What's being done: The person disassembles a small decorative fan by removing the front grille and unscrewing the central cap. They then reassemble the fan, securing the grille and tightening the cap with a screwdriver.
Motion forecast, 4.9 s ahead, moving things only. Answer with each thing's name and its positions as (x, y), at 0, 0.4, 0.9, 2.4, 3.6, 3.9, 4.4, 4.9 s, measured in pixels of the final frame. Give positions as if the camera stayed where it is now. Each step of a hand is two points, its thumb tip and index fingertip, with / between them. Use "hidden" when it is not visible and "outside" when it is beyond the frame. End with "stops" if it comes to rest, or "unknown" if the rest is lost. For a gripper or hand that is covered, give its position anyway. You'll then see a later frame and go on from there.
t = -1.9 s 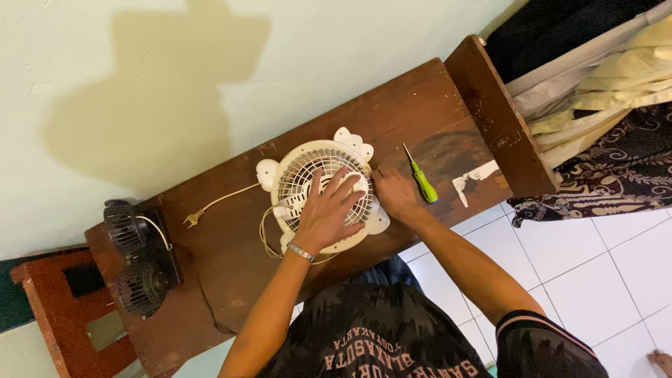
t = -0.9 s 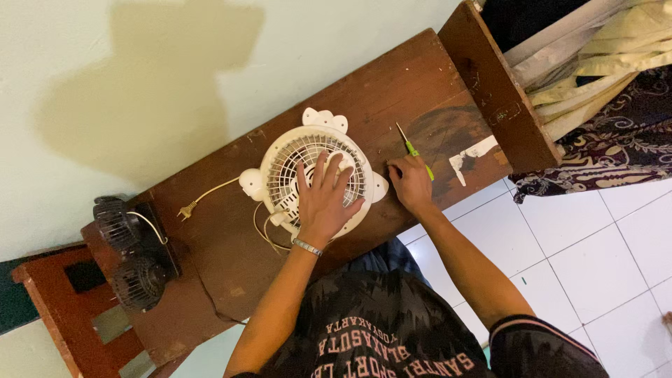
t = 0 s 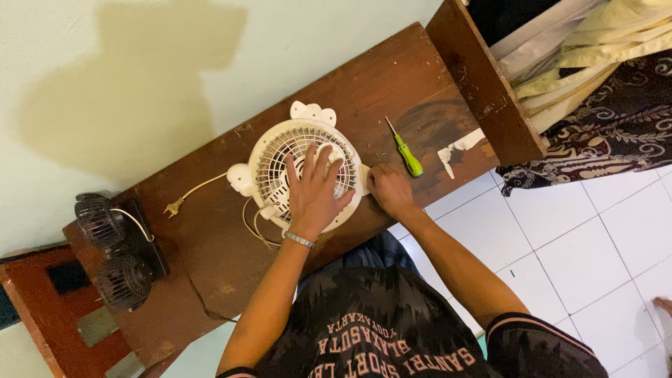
green-handled screwdriver: (406, 153) (406, 153) (406, 153) (414, 160) (399, 159) (392, 153) stops
right hand: (370, 181)/(372, 179) (398, 167)/(401, 166) (368, 190)/(374, 186) (417, 165)/(425, 153) (387, 162)/(403, 151) (377, 147)/(403, 145) (390, 156)/(393, 127) (408, 155)/(399, 129)

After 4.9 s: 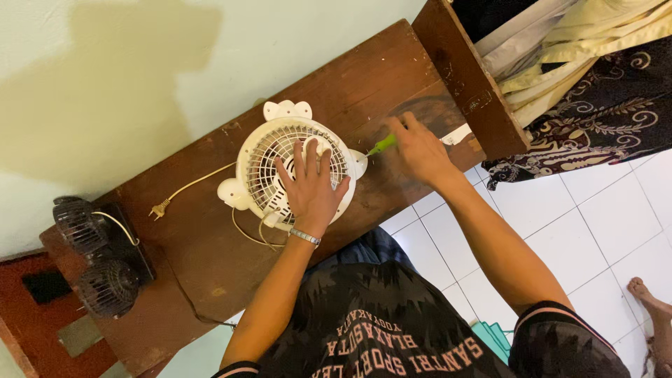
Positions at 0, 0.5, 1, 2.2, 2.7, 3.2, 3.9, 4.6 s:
white fan rear housing with blades: (295, 174) (295, 174) (295, 174) (295, 174) (294, 189) (297, 183) (288, 173) hidden
cat-shaped fan front grille: hidden hidden hidden hidden hidden hidden (278, 130) (304, 172)
green-handled screwdriver: (383, 144) (387, 137) (408, 144) stops
pink plastic bow: hidden hidden hidden hidden hidden hidden (362, 130) (370, 198)
left hand: (348, 178)/(326, 152) (347, 179)/(326, 152) (346, 179)/(325, 152) (295, 169)/(271, 150) (231, 218)/(249, 222) (244, 201)/(259, 198) (256, 191)/(224, 148) (240, 199)/(242, 182)
right hand: (397, 149)/(387, 123) (391, 140)/(387, 125) (435, 145)/(434, 145) (376, 182)/(380, 175) (344, 145)/(349, 134) (322, 137)/(330, 139) (384, 109)/(349, 102) (372, 162)/(364, 152)

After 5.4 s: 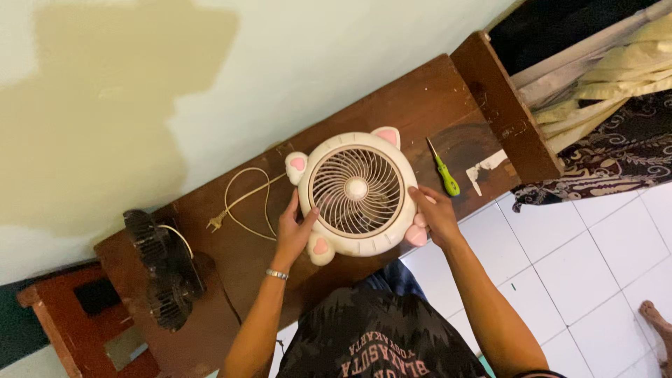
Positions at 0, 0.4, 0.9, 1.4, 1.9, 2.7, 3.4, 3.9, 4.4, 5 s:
white fan rear housing with blades: hidden hidden (296, 214) (263, 236) (253, 251) (224, 259) (195, 262) (192, 266) (200, 261) (226, 251)
cat-shaped fan front grille: (357, 192) (334, 188) (261, 198) (216, 246) (209, 260) hidden hidden hidden hidden hidden
pink plastic bow: (418, 226) (400, 203) (250, 242) (197, 298) (204, 320) hidden hidden hidden hidden hidden
left hand: (316, 207)/(300, 184) (290, 209)/(290, 198) (244, 240)/(264, 233) (205, 277)/(228, 261) (205, 291)/(230, 271) (182, 293)/(171, 268) (161, 280)/(142, 268) (161, 280)/(145, 266) (138, 275)/(144, 261) (154, 264)/(164, 254)
right hand: (413, 190)/(410, 190) (405, 189)/(402, 169) (268, 252)/(263, 198) (216, 338)/(201, 283) (217, 358)/(195, 312) (230, 292)/(225, 280) (292, 190)/(293, 178) (288, 186)/(292, 178) (295, 178)/(296, 172) (345, 153)/(345, 149)

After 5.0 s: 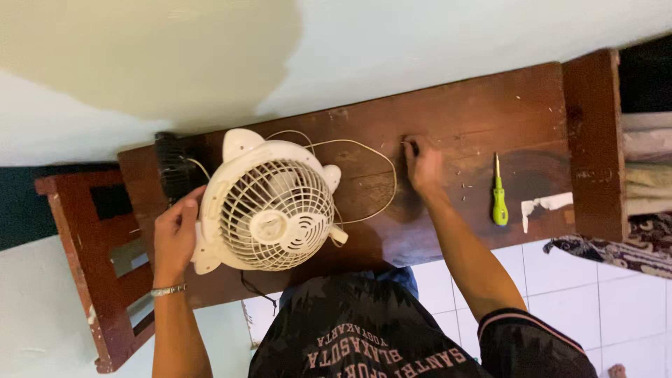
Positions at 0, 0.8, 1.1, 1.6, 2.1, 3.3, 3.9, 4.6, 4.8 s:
white fan rear housing with blades: (268, 208) (275, 200) (275, 199) (278, 199) (295, 205) (358, 187) (359, 201) (358, 196) (359, 194)
cat-shaped fan front grille: hidden hidden hidden hidden hidden (324, 179) (325, 194) stops
pink plastic bow: hidden hidden hidden hidden hidden hidden (324, 252) (304, 244) (296, 245)
left hand: (195, 198)/(204, 190) (206, 183)/(209, 179) (204, 181)/(208, 177) (209, 178)/(211, 178) (226, 179)/(220, 183) (328, 220)/(325, 216) (331, 243)/(330, 213) (316, 242)/(311, 205) (311, 240)/(299, 201)
right hand: (407, 144)/(408, 140) (388, 152)/(382, 143) (391, 150)/(390, 148) (440, 169)/(442, 166) (386, 216)/(391, 199) (374, 181)/(376, 170) (344, 254)/(344, 222) (330, 264)/(339, 220) (334, 267)/(340, 220)

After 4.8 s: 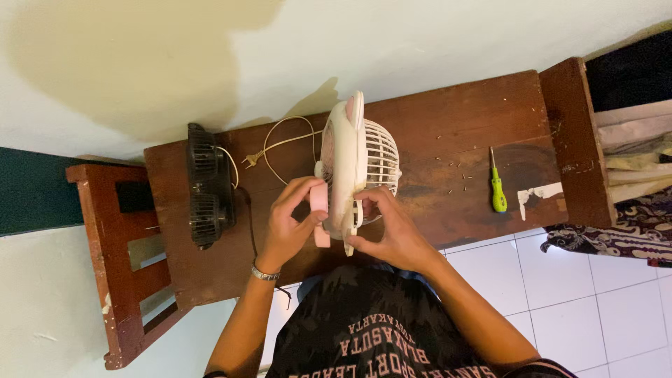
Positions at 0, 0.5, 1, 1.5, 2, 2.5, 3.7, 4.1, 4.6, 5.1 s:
white fan rear housing with blades: (375, 168) (376, 164) (390, 161) (392, 162) (377, 176) (379, 176) (378, 177) (376, 178) (368, 178) (370, 175)
cat-shaped fan front grille: (340, 166) (345, 148) (358, 146) (361, 153) (345, 171) (346, 166) (346, 177) (335, 176) (305, 174) (289, 173)
pink plastic bow: (319, 213) (351, 203) (381, 196) (361, 197) (441, 172) (437, 189) (447, 204) (447, 204) (447, 204) hidden
left hand: (331, 213)/(319, 179) (363, 206)/(354, 161) (385, 209)/(380, 168) (347, 208)/(347, 164) (330, 181)/(323, 157) (346, 184)/(331, 155) (359, 194)/(335, 157) (347, 193)/(324, 158) (303, 190)/(288, 161) (256, 179)/(251, 161)
right hand: (352, 242)/(357, 197) (364, 228)/(369, 183) (353, 239)/(356, 203) (354, 232)/(364, 197) (428, 192)/(447, 179) (426, 201)/(444, 196) (381, 195)/(393, 170) (382, 192)/(390, 170) (380, 192)/(389, 170) (412, 187)/(417, 166)

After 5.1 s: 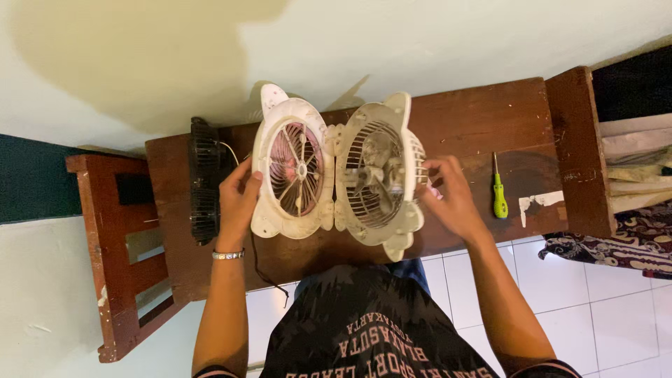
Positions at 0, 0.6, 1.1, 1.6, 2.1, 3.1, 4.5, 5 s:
white fan rear housing with blades: (378, 175) (421, 172) (416, 161) (420, 171) (419, 174) (423, 156) (425, 148) (425, 149)
left hand: (262, 174)/(258, 156) (257, 179)/(256, 166) (249, 187)/(247, 173) (247, 191)/(245, 177) (244, 191)/(244, 180) (253, 190)/(263, 181) (286, 180)/(277, 164) (356, 182)/(352, 165)
right hand: (420, 189)/(426, 168) (500, 174)/(474, 172) (498, 163)/(468, 165) (504, 158)/(474, 166) (484, 167)/(473, 171) (486, 144)/(475, 149) (424, 158)/(426, 149) (425, 154)/(425, 149)

